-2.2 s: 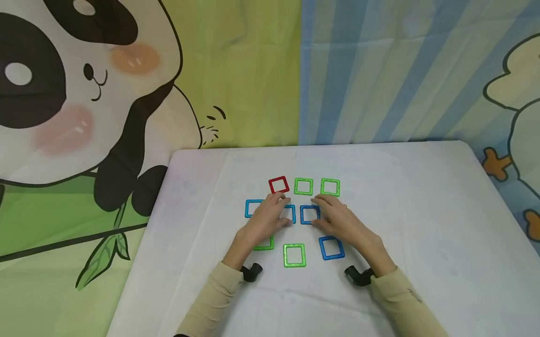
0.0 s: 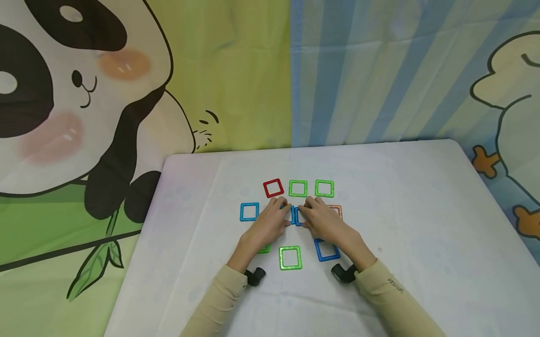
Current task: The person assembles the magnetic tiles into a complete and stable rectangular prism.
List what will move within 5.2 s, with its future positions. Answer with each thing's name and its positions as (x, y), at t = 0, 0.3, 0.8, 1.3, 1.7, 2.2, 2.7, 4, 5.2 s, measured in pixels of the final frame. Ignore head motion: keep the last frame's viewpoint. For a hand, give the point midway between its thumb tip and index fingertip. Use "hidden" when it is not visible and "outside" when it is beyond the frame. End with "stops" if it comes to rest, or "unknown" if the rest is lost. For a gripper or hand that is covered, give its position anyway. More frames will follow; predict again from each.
light blue square magnetic tile: (250, 212) (250, 212) (250, 212) (250, 212) (250, 211) (251, 211) (250, 211) (257, 214) (270, 216)
left hand: (290, 215) (290, 214) (283, 215) (271, 215) (259, 211) (254, 211) (253, 210) (262, 213) (274, 217)

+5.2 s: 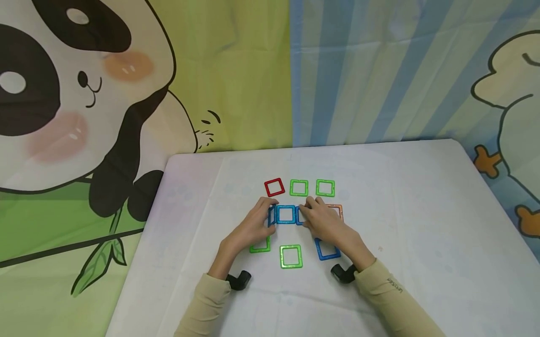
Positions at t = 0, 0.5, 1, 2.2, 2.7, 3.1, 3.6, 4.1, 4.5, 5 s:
right hand: (298, 216) (298, 216) (298, 216) (298, 215) (299, 213) (299, 214) (299, 215) (299, 215) (305, 213) (316, 215)

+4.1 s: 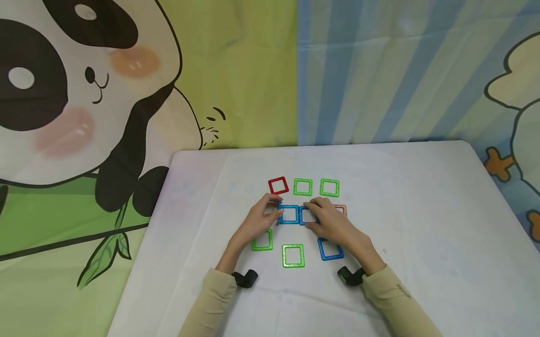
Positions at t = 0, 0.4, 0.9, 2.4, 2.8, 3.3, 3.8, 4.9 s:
blue square magnetic tile: (331, 248) (331, 248) (331, 248) (329, 248) (325, 241) (316, 230) (307, 226) (292, 225)
right hand: (303, 215) (309, 213) (320, 215) (325, 240) (318, 233) (311, 225) (302, 223) (286, 224)

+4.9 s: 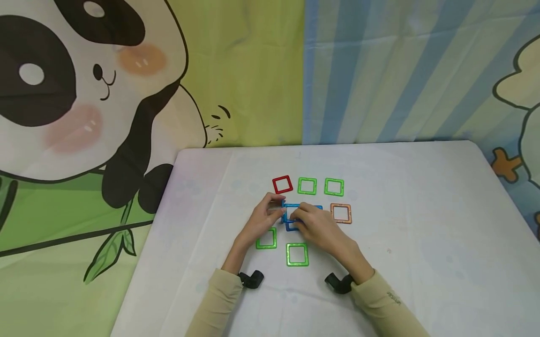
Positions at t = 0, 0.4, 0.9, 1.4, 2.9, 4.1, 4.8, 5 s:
green square magnetic tile: (297, 254) (297, 254) (297, 254) (297, 254) (300, 255) (312, 246) stops
right hand: (291, 222) (288, 221) (289, 221) (304, 231) (295, 248) (305, 239) stops

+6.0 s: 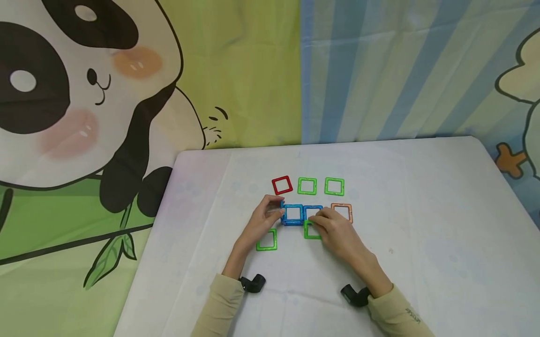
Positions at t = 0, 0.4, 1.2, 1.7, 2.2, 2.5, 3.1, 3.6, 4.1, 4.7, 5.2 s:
right hand: (309, 224) (310, 222) (310, 223) (309, 219) (309, 220) (310, 222) (324, 213) (332, 214) stops

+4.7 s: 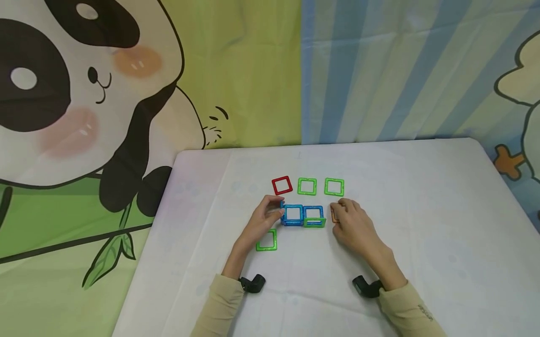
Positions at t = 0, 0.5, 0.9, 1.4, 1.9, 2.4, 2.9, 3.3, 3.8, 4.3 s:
orange square magnetic tile: (341, 213) (341, 213) (336, 215) (334, 216) stops

